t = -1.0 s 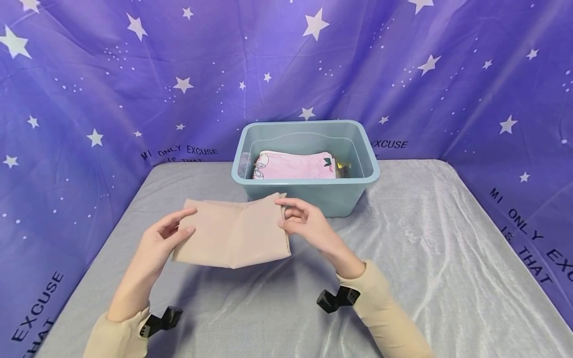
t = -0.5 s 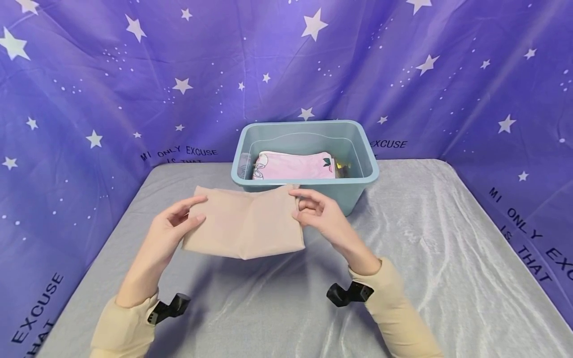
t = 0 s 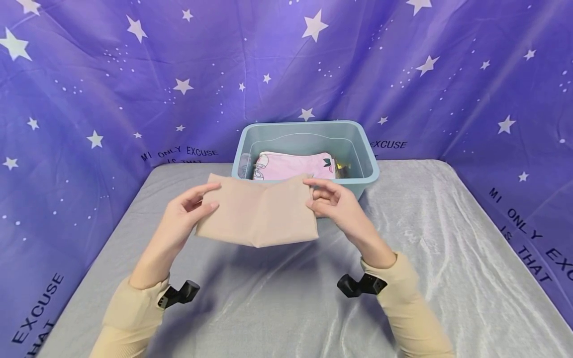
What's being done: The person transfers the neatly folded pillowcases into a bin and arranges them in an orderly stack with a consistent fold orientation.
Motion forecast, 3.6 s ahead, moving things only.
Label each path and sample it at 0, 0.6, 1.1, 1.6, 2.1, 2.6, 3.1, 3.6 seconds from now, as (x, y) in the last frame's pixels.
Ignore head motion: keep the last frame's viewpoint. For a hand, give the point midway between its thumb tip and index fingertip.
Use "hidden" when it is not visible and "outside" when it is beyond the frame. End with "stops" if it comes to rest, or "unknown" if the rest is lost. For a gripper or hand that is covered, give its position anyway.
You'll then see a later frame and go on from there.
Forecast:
folded beige pillowcase: (258, 212) (274, 198) (287, 187) (297, 177) (303, 167) (305, 160) (306, 154) (306, 151)
left hand: (221, 195) (238, 180) (251, 170) (261, 160) (267, 150) (270, 144) (271, 137) (271, 138)
right hand: (310, 193) (325, 179) (337, 167) (345, 155) (349, 146) (351, 140) (351, 135) (350, 135)

